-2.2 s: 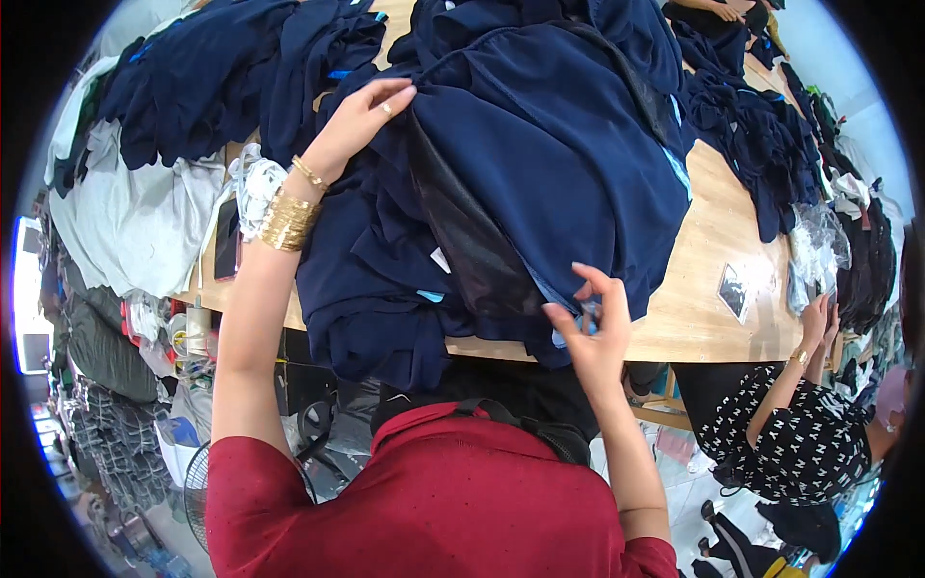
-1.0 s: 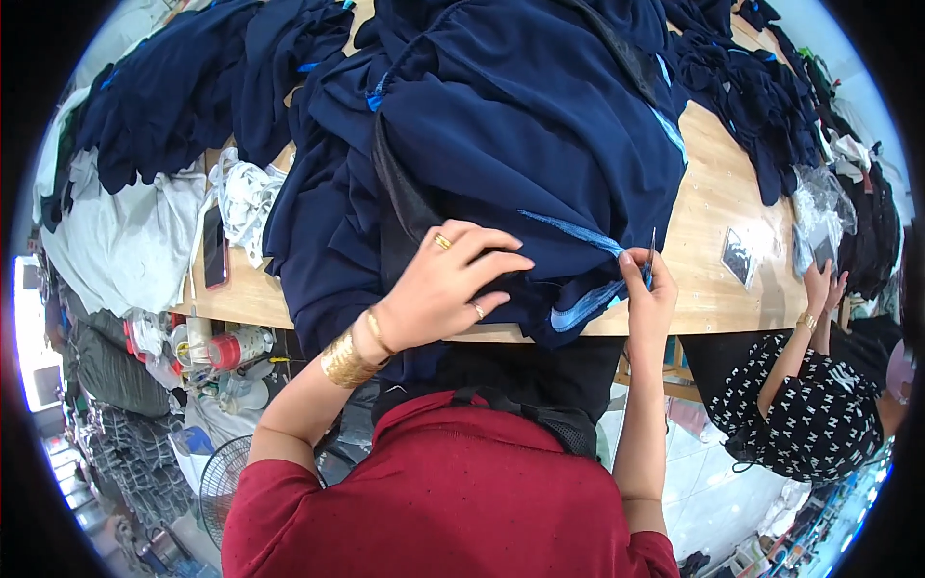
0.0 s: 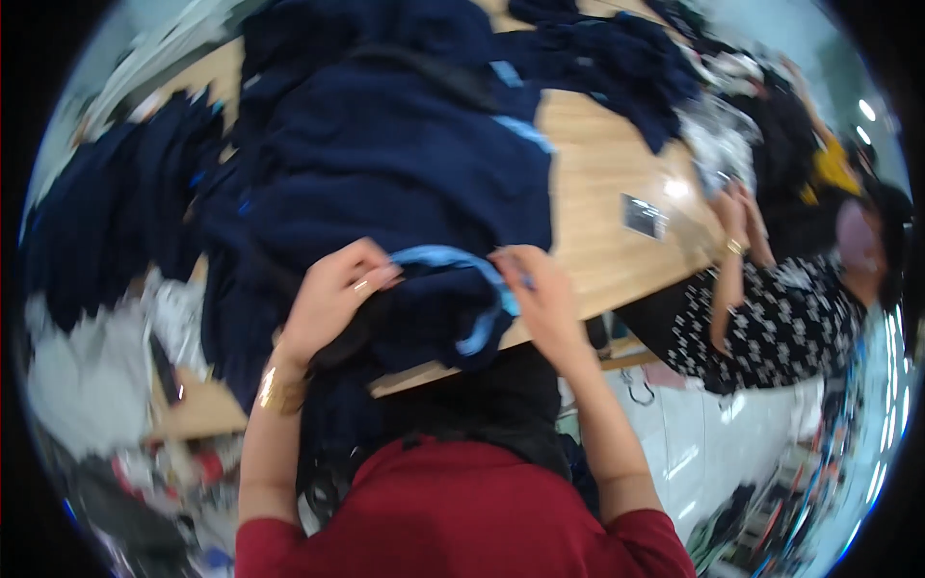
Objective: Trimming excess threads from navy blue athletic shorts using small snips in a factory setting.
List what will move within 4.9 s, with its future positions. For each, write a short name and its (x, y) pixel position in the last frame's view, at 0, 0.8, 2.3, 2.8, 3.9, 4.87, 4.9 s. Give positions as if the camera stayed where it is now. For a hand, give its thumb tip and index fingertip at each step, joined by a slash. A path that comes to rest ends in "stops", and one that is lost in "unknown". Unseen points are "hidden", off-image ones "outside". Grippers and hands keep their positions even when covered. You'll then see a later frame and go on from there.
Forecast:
blue-handled thread snips: (525, 276) (444, 286) (462, 276) (430, 290) (414, 293) (562, 265) (573, 256)
navy shorts with light blue side panels: (402, 202) (368, 211) (373, 204) (372, 209) (366, 210) (393, 202) (396, 200)
left hand: (390, 272)/(386, 277) (392, 270)/(391, 273) (375, 280)/(368, 268) (371, 286)/(364, 271) (360, 291)/(356, 277) (273, 205)/(266, 195) (258, 198)/(253, 187)
right hand: (502, 266)/(498, 256) (430, 299)/(449, 277) (437, 290)/(457, 269) (407, 296)/(433, 289) (392, 300)/(419, 294) (514, 287)/(518, 278) (527, 277)/(530, 268)

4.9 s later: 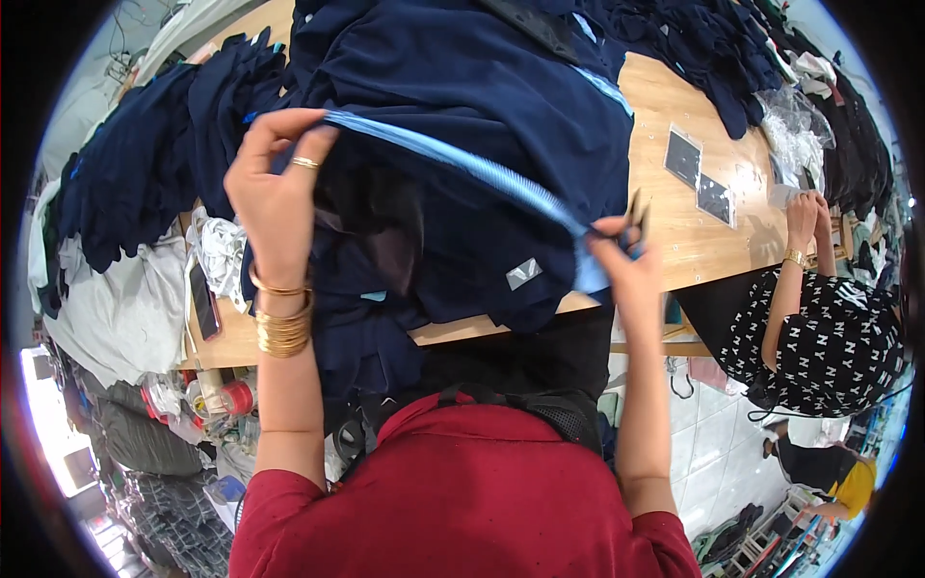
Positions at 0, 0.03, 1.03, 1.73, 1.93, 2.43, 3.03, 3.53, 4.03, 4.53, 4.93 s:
blue-handled thread snips: (634, 231) (648, 224) (615, 169) (717, 211) (716, 222) (711, 227) (655, 261) (577, 318) (604, 261) (608, 252) (596, 268)
navy shorts with light blue side panels: (462, 137) (465, 135) (460, 114) (478, 117) (481, 120) (460, 142) (458, 145) (452, 150) stops
left hand: (328, 131)/(321, 121) (313, 123)/(308, 112) (310, 128)/(308, 132) (295, 139)/(292, 139) (298, 149)/(295, 146) (552, 230)/(542, 226) (544, 230)/(525, 259) (535, 218)/(538, 250) (535, 252)/(532, 225) (521, 269)/(518, 260) (521, 262)/(517, 262)
right hand: (582, 247)/(587, 238) (597, 238)/(601, 229) (576, 170)/(583, 170) (695, 189)/(689, 182) (691, 204)/(685, 190) (683, 215)/(667, 187) (605, 239)/(615, 225) (543, 275)/(544, 250) (553, 266)/(560, 258) (557, 266)/(558, 259) (564, 273)/(589, 231)

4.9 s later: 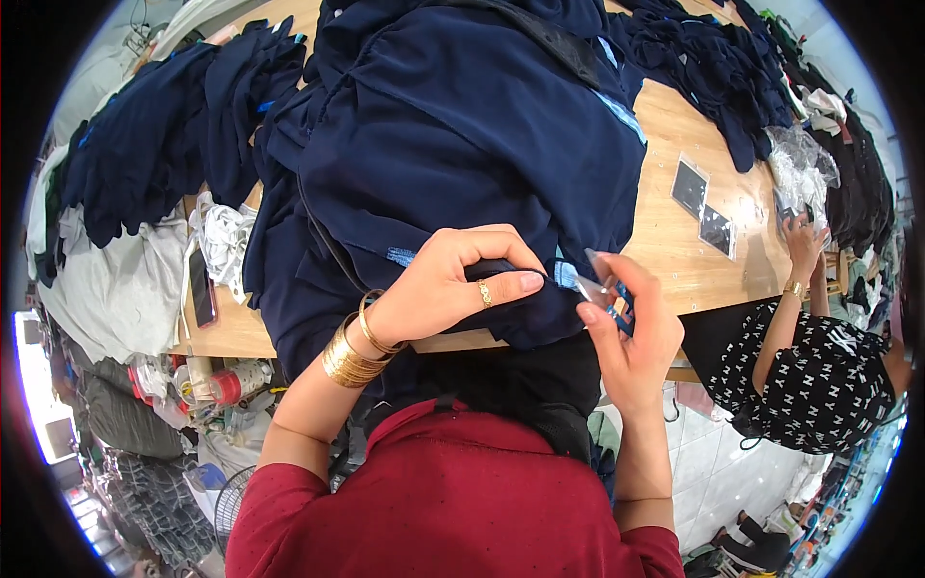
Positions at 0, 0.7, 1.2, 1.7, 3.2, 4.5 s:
blue-handled thread snips: (608, 298) (594, 309) (658, 291) (573, 256) (703, 264) (845, 280)
navy shorts with light blue side panels: (474, 162) (476, 164) (480, 164) (477, 166) (554, 224) (700, 248)
left hand: (537, 285)/(532, 284) (541, 286)/(538, 280) (477, 232)/(481, 224) (400, 231)/(407, 229) (551, 221)/(583, 135) (577, 111)/(620, 97)
right hand: (577, 299)/(606, 262) (568, 310)/(591, 277) (616, 276)/(632, 250) (533, 259)/(527, 255) (643, 269)/(645, 220) (826, 278)/(833, 246)

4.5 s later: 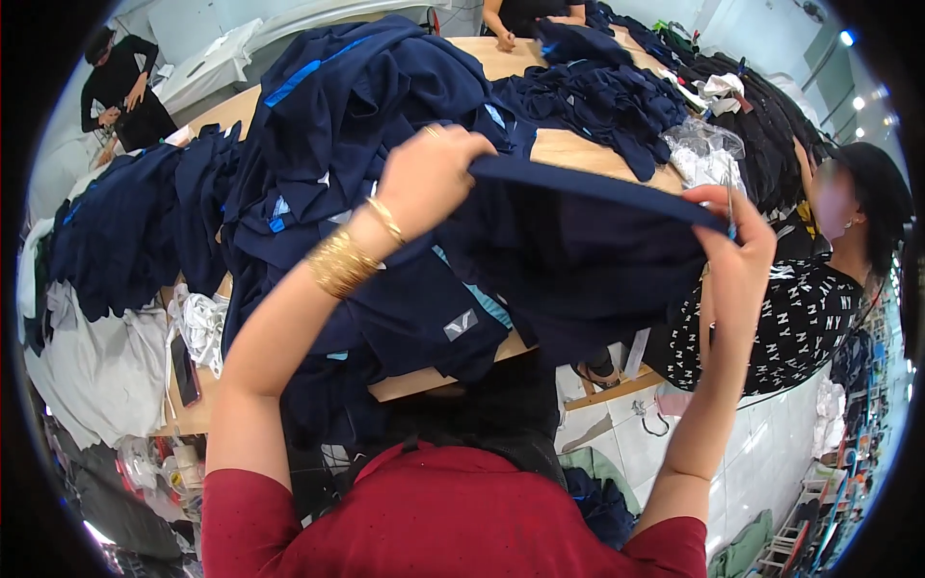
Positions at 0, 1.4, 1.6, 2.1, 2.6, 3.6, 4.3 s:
blue-handled thread snips: (731, 217) (697, 83) (504, 249) (491, 298) (541, 292) (584, 290) (584, 290)
navy shorts with light blue side panels: (578, 246) (417, 131) (364, 188) (361, 235) (358, 233) (466, 313) (379, 286)
left hand: (463, 174)/(492, 155) (151, 104)/(173, 58) (225, 228)/(232, 187) (272, 289)/(252, 255) (293, 298)/(267, 255) (529, 525)/(504, 497) (252, 256)/(258, 230)
right hand: (706, 224)/(702, 195) (678, 84)/(660, 28) (531, 250)/(512, 222) (497, 305)/(489, 274) (535, 295)/(543, 264) (433, 343)/(412, 328) (545, 384)/(541, 364)

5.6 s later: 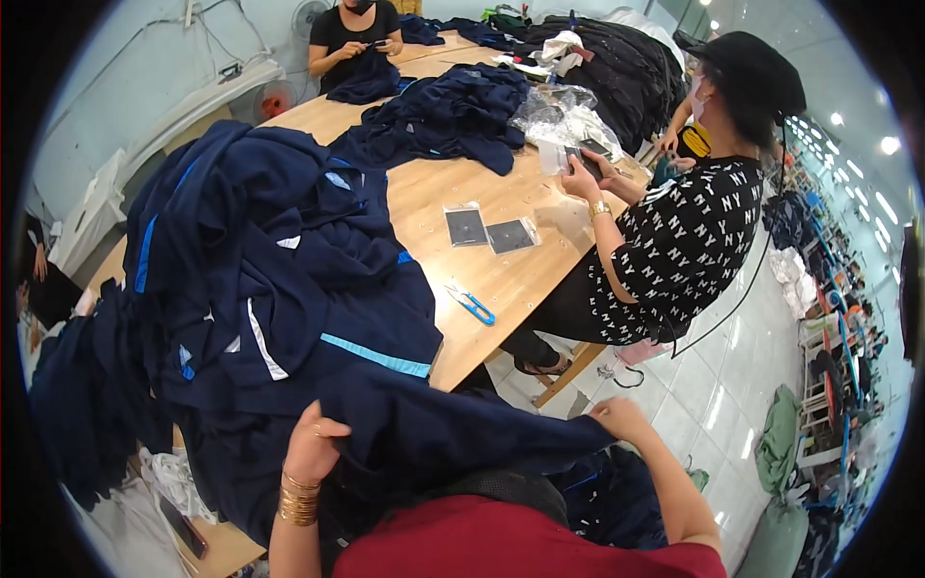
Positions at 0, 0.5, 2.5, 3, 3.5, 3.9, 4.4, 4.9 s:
navy shorts with light blue side panels: (441, 433) (519, 433) (85, 392) (84, 403) stops
left hand: (342, 426)/(356, 395) (553, 530)/(579, 498) unknown

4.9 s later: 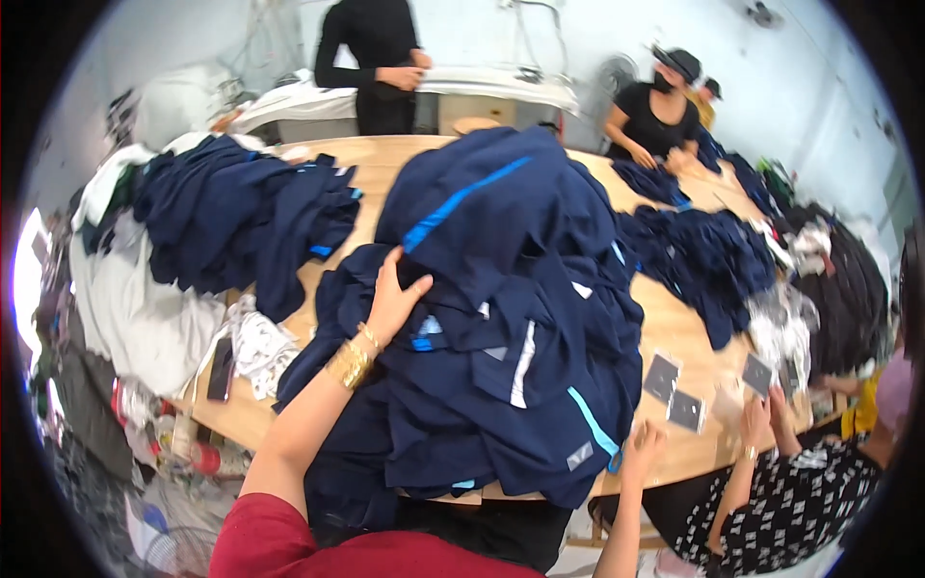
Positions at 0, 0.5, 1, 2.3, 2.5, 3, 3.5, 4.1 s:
blue-handled thread snips: (619, 455) (633, 467) (632, 502) (618, 546) (624, 540) (515, 500) (546, 511) (576, 492)
navy shorts with bright blue stripe: (484, 202) (484, 202) (484, 202) (380, 282) (328, 326) (360, 314) (417, 379) (436, 386)
left hand: (430, 281)/(401, 248) (314, 358)/(309, 339) (416, 287)/(394, 250) unknown
right hand: (632, 437)/(647, 423) (641, 454)/(645, 461) (635, 485)/(634, 476) (591, 488)/(579, 475) (599, 476)/(592, 452) (483, 474)/(462, 471) (520, 468)/(497, 460) (537, 464)/(525, 457)

